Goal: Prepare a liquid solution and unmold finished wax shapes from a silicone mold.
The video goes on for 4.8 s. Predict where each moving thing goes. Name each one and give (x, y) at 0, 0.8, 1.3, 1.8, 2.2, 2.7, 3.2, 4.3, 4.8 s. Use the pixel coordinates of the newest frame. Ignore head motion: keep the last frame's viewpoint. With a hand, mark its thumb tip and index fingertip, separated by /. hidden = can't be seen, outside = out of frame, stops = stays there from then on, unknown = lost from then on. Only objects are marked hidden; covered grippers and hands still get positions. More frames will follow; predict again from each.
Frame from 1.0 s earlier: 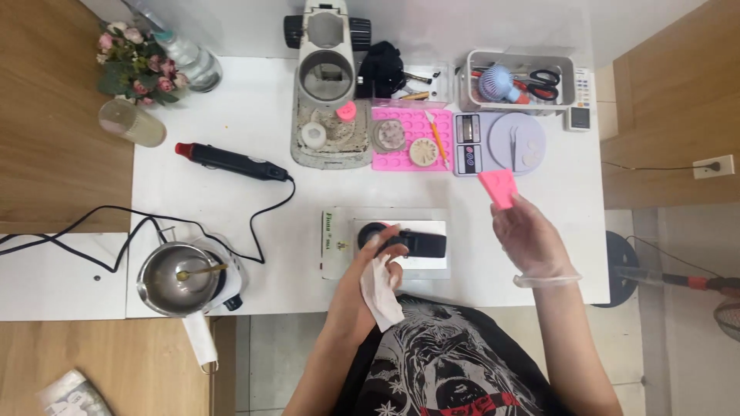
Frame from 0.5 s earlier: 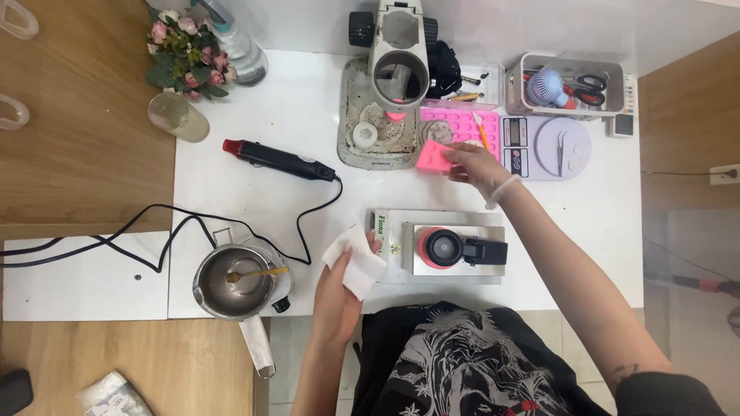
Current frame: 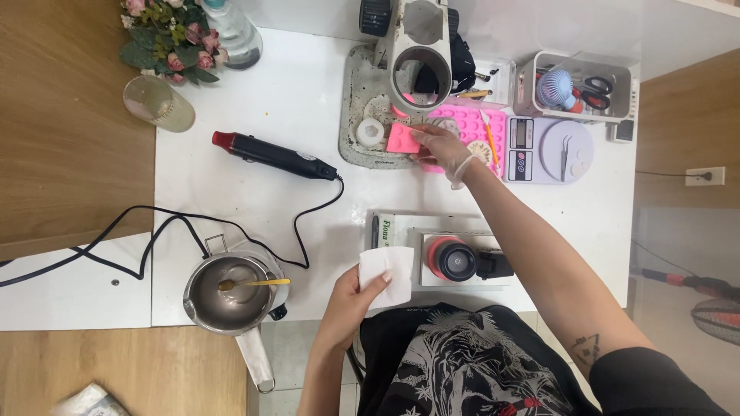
white tissue: (387, 275) (383, 240) (438, 261) (451, 276) (488, 285) (527, 299) (563, 314) (583, 274) (572, 274)
left hand: (387, 274)/(392, 262) (390, 249)/(381, 232) (443, 276)/(435, 262) (457, 285)/(439, 274) (486, 303)/(490, 280) (534, 314)/(541, 303) (569, 292)/(560, 293) (584, 290)/(572, 278) (571, 281)/(558, 249)
right hand: (414, 133)/(411, 130) (463, 167)/(464, 147) (498, 193)/(485, 175) (503, 306)/(487, 252) (513, 263)/(509, 259) (549, 281)/(544, 265) (586, 312)/(577, 272) (629, 259)/(597, 235) (599, 268)/(586, 243)

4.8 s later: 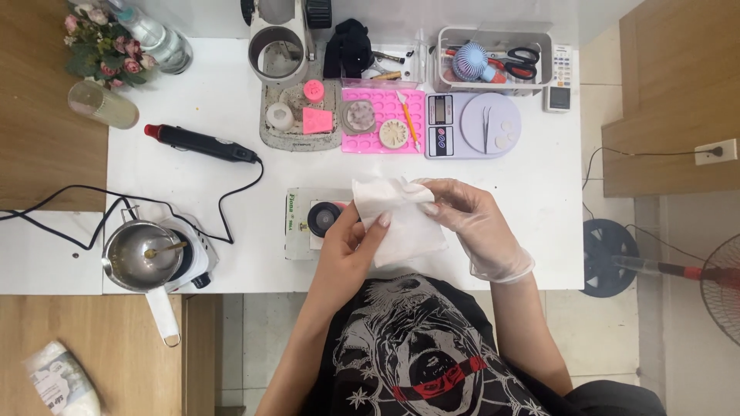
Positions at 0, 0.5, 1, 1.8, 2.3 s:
white tissue: (398, 218) (391, 225) (382, 228) (373, 231) (371, 210)
left hand: (385, 222)/(385, 195) (358, 222)/(374, 216) (352, 221)/(372, 225) (347, 224)/(357, 233) (361, 211)/(347, 219)
right hand: (427, 213)/(417, 189) (418, 219)/(414, 178) (416, 238)/(409, 216) (397, 244)/(407, 235) (420, 192)/(399, 194)

